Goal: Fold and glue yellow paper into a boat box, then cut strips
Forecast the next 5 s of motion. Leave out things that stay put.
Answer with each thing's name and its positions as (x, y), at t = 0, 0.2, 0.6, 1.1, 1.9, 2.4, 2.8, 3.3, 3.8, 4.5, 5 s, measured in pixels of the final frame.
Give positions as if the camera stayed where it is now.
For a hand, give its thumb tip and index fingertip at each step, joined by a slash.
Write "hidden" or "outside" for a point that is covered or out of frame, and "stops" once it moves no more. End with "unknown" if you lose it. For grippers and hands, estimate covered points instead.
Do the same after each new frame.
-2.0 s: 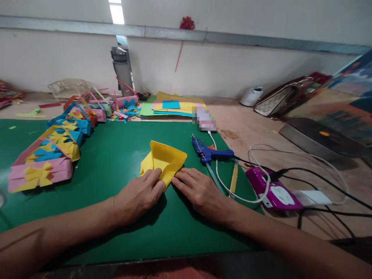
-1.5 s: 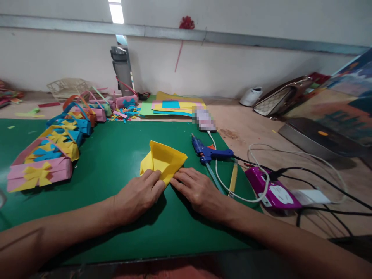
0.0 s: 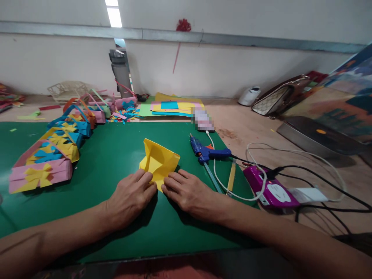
left hand: (153, 188)/(153, 189) (148, 187)/(149, 188) (149, 188)/(153, 191) (155, 187)/(152, 193) (149, 189)/(153, 190) (152, 192)/(157, 186) (157, 198)/(157, 188) (157, 196)/(157, 189) (158, 198)/(155, 193) (131, 175)/(145, 174) (131, 171)/(142, 171)
right hand: (169, 193)/(162, 188) (167, 193)/(164, 189) (163, 188)/(166, 190) (164, 182)/(168, 190) (167, 183)/(168, 184) (164, 178)/(167, 183) (166, 185)/(164, 187) (175, 194)/(164, 186) (173, 193)/(162, 189) (175, 190)/(165, 184) (175, 191)/(163, 183)

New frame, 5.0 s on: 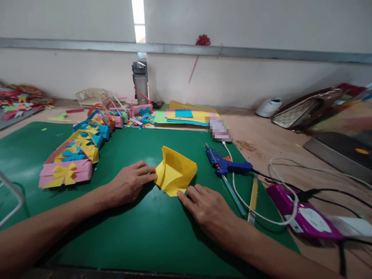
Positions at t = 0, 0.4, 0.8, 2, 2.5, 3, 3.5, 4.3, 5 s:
yellow folded paper box: (176, 171) (176, 171) (175, 173) (170, 178) (170, 177) (170, 177) (170, 177) (170, 178) (171, 167)
left hand: (147, 178)/(157, 179) (148, 180)/(159, 182) (149, 182)/(157, 186) (159, 209)/(163, 207) (171, 231)/(177, 209) (171, 232)/(176, 210) (171, 228)/(177, 207) (171, 229)/(177, 213) (152, 180)/(161, 179)
right hand: (191, 204)/(178, 194) (190, 203)/(177, 196) (186, 189)/(179, 195) (187, 195)/(188, 200) (185, 196)/(188, 202) (186, 189)/(188, 198) (191, 213)/(177, 202) (188, 202)/(184, 201) (193, 175)/(190, 178)

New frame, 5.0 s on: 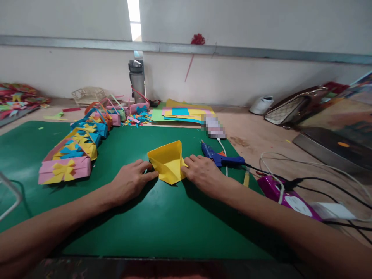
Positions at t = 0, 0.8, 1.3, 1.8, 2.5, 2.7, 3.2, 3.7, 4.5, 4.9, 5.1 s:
left hand: (150, 175)/(159, 174) (162, 182)/(163, 182) (162, 182)/(164, 182) (162, 185)/(163, 185) (164, 190)/(167, 186) (164, 195)/(168, 186) stops
right hand: (189, 169)/(187, 172) (176, 183)/(172, 185) (171, 182)/(169, 185) (171, 182)/(172, 188) (172, 180)/(171, 187) (172, 180)/(171, 188) (181, 181)/(181, 190) (173, 179)/(175, 187) (174, 176)/(175, 182) (174, 175)/(173, 179) (182, 181)/(177, 178)

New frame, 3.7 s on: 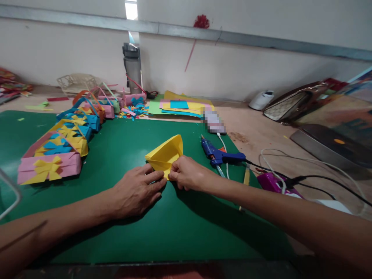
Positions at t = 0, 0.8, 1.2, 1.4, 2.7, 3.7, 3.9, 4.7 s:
yellow folded paper box: (166, 156) (166, 156) (166, 156) (169, 157) (169, 158) (169, 157) (170, 156) (174, 147)
left hand: (163, 192)/(166, 185) (163, 191)/(166, 183) (163, 192)/(165, 185) (163, 191)/(165, 185) (163, 190)/(165, 188) (163, 190)/(166, 187) (160, 182)/(169, 175) (171, 155)/(173, 160)
right hand: (172, 176)/(174, 185) (173, 173)/(174, 179) (173, 172)/(172, 176) (181, 178)/(177, 175) (188, 193)/(174, 184) (197, 193)/(185, 186) (190, 180)/(189, 179) (197, 164)/(180, 149)

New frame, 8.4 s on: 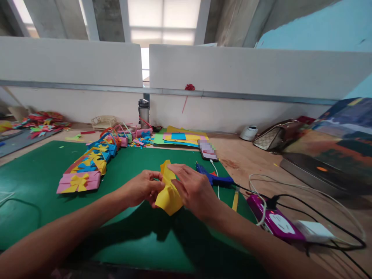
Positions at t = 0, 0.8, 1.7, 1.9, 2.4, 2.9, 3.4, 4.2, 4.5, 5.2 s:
yellow folded paper box: (169, 191) (169, 183) (170, 183) (172, 183) (171, 183) (172, 184) (169, 181) (176, 192) stops
left hand: (167, 187)/(166, 184) (173, 186)/(172, 182) (170, 184)/(161, 189) (170, 184)/(164, 166) (171, 185)/(174, 185) (173, 192)/(177, 188) (165, 184)/(170, 183) (164, 183)/(172, 179) (171, 188)/(167, 186) (173, 188)/(170, 192)
right hand: (174, 178)/(165, 170) (182, 189)/(175, 181) (183, 191)/(176, 182) (184, 191)/(177, 183) (186, 190)/(180, 191) (183, 188)/(181, 191) (179, 203)/(182, 183) (182, 187)/(181, 192) stops

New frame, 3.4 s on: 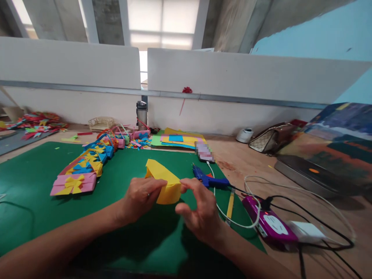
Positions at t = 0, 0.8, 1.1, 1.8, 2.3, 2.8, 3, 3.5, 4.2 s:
yellow folded paper box: (164, 183) (172, 193) (172, 194) (170, 192) (171, 192) (172, 192) (171, 192) (172, 191) (170, 188)
left hand: (161, 185)/(166, 185) (160, 185)/(168, 181) (167, 190)/(163, 188) (168, 189)/(166, 194) (167, 191)/(170, 190) (167, 189)/(167, 194) (168, 191)/(167, 196) (167, 190)/(167, 190) (169, 195)/(171, 198)
right hand: (174, 204)/(177, 184) (177, 188)/(177, 194) (178, 189)/(177, 194) (177, 190)/(175, 194) (178, 190)/(175, 197) (179, 191)/(176, 199) (178, 191)/(176, 198) (176, 191)/(176, 198) (175, 193)/(172, 200)

